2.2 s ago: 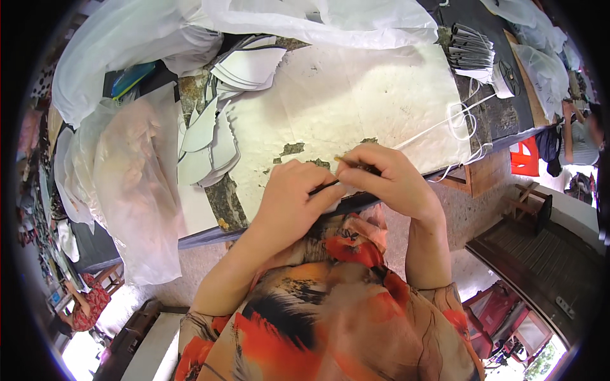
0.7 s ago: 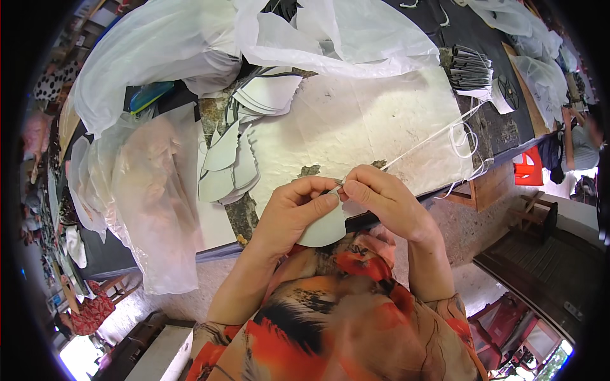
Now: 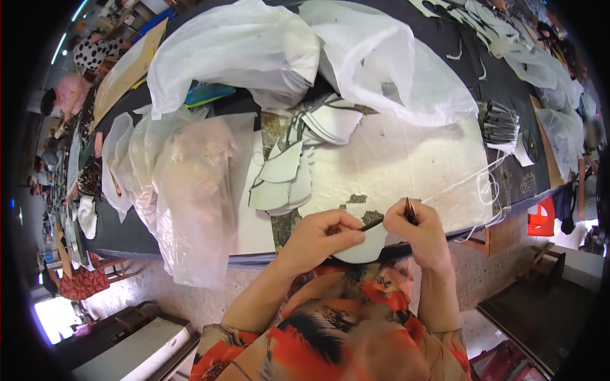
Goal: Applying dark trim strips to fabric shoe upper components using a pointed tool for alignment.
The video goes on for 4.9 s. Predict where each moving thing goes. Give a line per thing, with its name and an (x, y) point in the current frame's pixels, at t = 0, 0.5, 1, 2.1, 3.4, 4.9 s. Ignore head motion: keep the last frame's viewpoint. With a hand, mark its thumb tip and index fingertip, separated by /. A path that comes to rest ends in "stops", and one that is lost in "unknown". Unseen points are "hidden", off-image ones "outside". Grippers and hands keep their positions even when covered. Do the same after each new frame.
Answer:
small dark thread snips: (411, 211) (386, 201) (392, 201) (397, 204) (399, 219) (383, 195)
thin white tape strip: (456, 186) (453, 177) (447, 175) (480, 184) (453, 183) (439, 164)
pale shoe upper piece with dark trim: (360, 245) (269, 181) stops
pale shoe upper piece with dark trim: (336, 124) (336, 124) (341, 127) (374, 206) (368, 205) (361, 211)
left hand: (359, 239)/(359, 227) (263, 173)/(252, 152) (330, 130)/(322, 105) (365, 207)/(371, 192) (365, 221)/(365, 217) (352, 231)/(359, 216)
right hand: (384, 219)/(387, 223) (366, 205)/(359, 200) (374, 201)/(367, 199) (394, 205)/(395, 192) (378, 224)/(378, 215) (371, 197)/(376, 193)

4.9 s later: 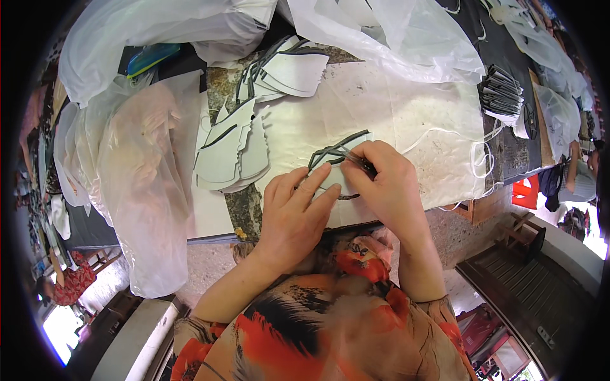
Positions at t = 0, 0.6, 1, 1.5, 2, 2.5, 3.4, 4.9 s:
small dark thread snips: (362, 164) (370, 162) (378, 154) (380, 156) (385, 150) (387, 139) (404, 142) (378, 167)
thin white tape strip: (434, 130) (436, 129) (440, 128) (442, 130) (444, 127) (452, 127) (472, 142) (467, 142)
pale shoe upper piece with dark trim: (335, 181) (347, 179) (352, 177) (351, 176) (355, 174) (364, 168) (357, 171) (338, 209)
left hand: (325, 204)/(333, 188) (337, 204)/(337, 169) (341, 205)/(339, 168) (340, 206)/(336, 168) (346, 202)/(343, 167) (350, 192)/(358, 158) (348, 192)/(342, 151) (336, 180)/(346, 168)
right hand: (348, 166)/(353, 161) (359, 162)/(362, 156) (366, 155)/(370, 152) (367, 157)/(371, 150) (373, 152)/(379, 147) (379, 142)/(385, 138) (380, 149)/(383, 141) (376, 176)/(369, 166)

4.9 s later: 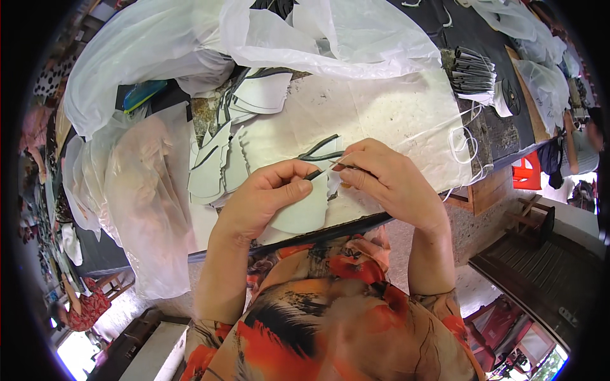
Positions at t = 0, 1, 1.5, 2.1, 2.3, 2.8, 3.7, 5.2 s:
small dark thread snips: (348, 168) (358, 161) (366, 155) (367, 147) (369, 137) (334, 206) (339, 190) (337, 165)
thin white tape strip: (434, 128) (426, 132) (425, 127) (437, 135) (437, 134) (411, 151) (408, 148) (405, 147)
pale shoe upper piece with dark trim: (305, 208) (312, 207) (315, 199) (220, 171) (212, 164) stops
pale shoe upper piece with dark trim: (329, 162) (329, 162) (329, 162) (329, 162) (329, 162) (335, 168) (320, 176) (318, 185)
left hand: (309, 184)/(319, 173) (315, 187)/(321, 155) (290, 186)/(294, 195) (193, 175)/(193, 175) (231, 174)/(226, 153) (327, 174)/(336, 171) (315, 219)/(313, 189) (313, 209)/(309, 180)
right hand: (346, 176)/(341, 167) (336, 160)/(334, 169) (341, 168)/(345, 172) (347, 154)/(340, 149) (355, 146)/(341, 142) (340, 209)/(321, 199) (317, 195)/(321, 187) (326, 164)/(333, 162)

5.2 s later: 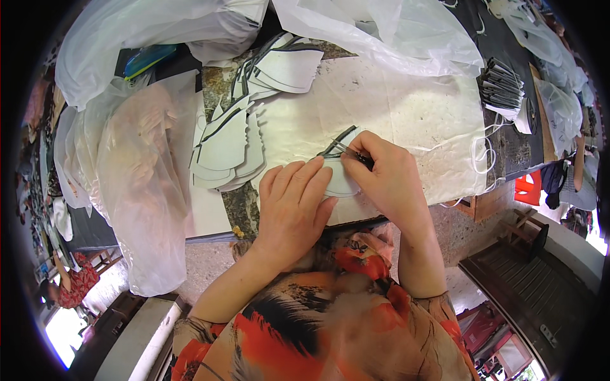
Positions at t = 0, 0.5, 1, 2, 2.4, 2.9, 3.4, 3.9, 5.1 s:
small dark thread snips: (360, 157) (369, 158) (372, 152) (386, 143) (380, 144) (397, 154) (396, 156) stops
thin white tape strip: (434, 150) (435, 145) (447, 140) (454, 143) (457, 138) (459, 142) (457, 138) stops
pale shoe upper piece with dark trim: (339, 177) (343, 176) (350, 172) (362, 168) (363, 168) (360, 172) (347, 185) stops
left hand: (328, 201)/(328, 170) (331, 201)/(329, 163) (333, 194)/(335, 162) (335, 193)/(354, 155) (344, 190)/(353, 154) (344, 191)/(339, 151) (341, 190)/(332, 166) (343, 178)/(335, 161) (342, 173)/(335, 162)
right hand: (349, 155)/(355, 153) (357, 156)/(362, 153) (363, 153)/(368, 151) (376, 147)/(383, 144) (374, 148)/(382, 142) (375, 159)/(376, 150) (370, 162)/(370, 159) (367, 168)/(374, 155) (366, 161)/(370, 154)

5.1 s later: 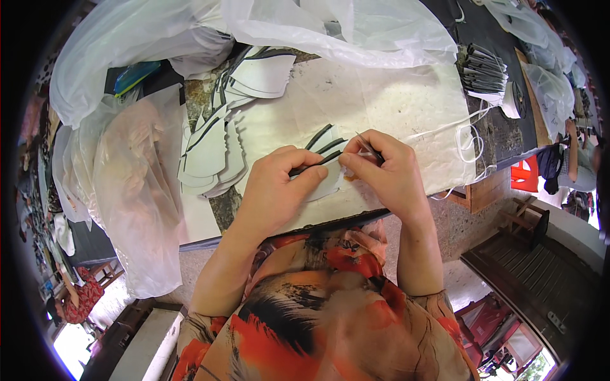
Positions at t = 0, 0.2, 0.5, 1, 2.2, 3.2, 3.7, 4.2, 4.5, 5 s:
small dark thread snips: (372, 151) (372, 152) (378, 150) (374, 156) (360, 168) (346, 174) (338, 165) (353, 160) (360, 164) (339, 192)
thin white tape strip: (434, 130) (433, 128) (441, 126) (441, 130) (434, 129) (429, 138) (432, 139) (427, 134) (420, 140) (414, 142)
pale shoe upper piece with dark trim: (323, 180) (323, 180) (327, 186) (321, 205) (307, 201) (307, 209) (313, 207) (309, 209) (313, 216) (201, 181)
left hand: (322, 173)/(315, 162) (320, 175)/(315, 166) (326, 180)/(323, 171) (333, 186)/(335, 184) (320, 176)/(321, 173) (321, 186)/(329, 173) (323, 183)/(330, 168) (316, 190)/(321, 168) (310, 201)/(306, 195) (267, 167)/(269, 144)
right hand: (345, 159)/(350, 152) (344, 157)/(346, 156) (351, 159)/(350, 161) (351, 170)/(350, 172) (356, 171)/(347, 156) (345, 181)/(339, 175) (349, 157)/(336, 181) (343, 166)/(338, 176) (337, 173)/(338, 181) (338, 191)/(322, 184)

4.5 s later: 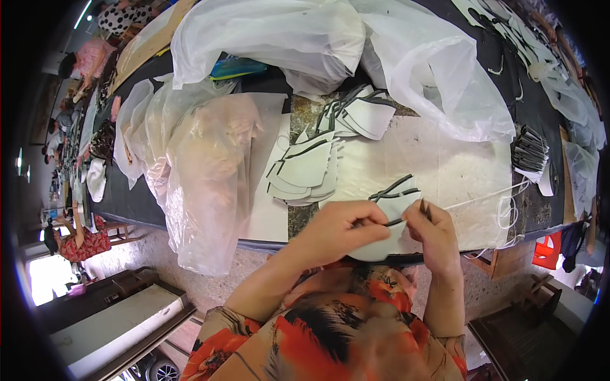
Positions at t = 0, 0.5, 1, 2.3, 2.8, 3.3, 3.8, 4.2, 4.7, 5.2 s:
small dark thread snips: (425, 210) (403, 228) (416, 228) (402, 192) (402, 193) (409, 198) (412, 200) (422, 192) (428, 186) (426, 185)
pale shoe upper piece with dark trim: (379, 243) (288, 186) stops
pale shoe upper piece with dark trim: (395, 207) (395, 207) (395, 207) (382, 214) (383, 215) (388, 214) (390, 214) (396, 210) (400, 209) (402, 207)
left hand: (381, 230)/(377, 224) (358, 192)/(361, 173) (378, 224)/(379, 221) (371, 233)/(380, 215) (372, 230)/(379, 214) (372, 230)/(381, 210) (374, 229)/(386, 201) (374, 228)/(389, 200) (376, 227)/(396, 197) (378, 228)/(399, 194)
right hand: (406, 213)/(403, 220) (402, 227)/(392, 219) (395, 234)/(396, 221) (395, 198)/(400, 195) (394, 198)/(400, 195) (402, 200)/(405, 197) (406, 201)/(410, 197) (415, 196)/(416, 195) (422, 188)/(424, 189) (422, 187)/(425, 188)

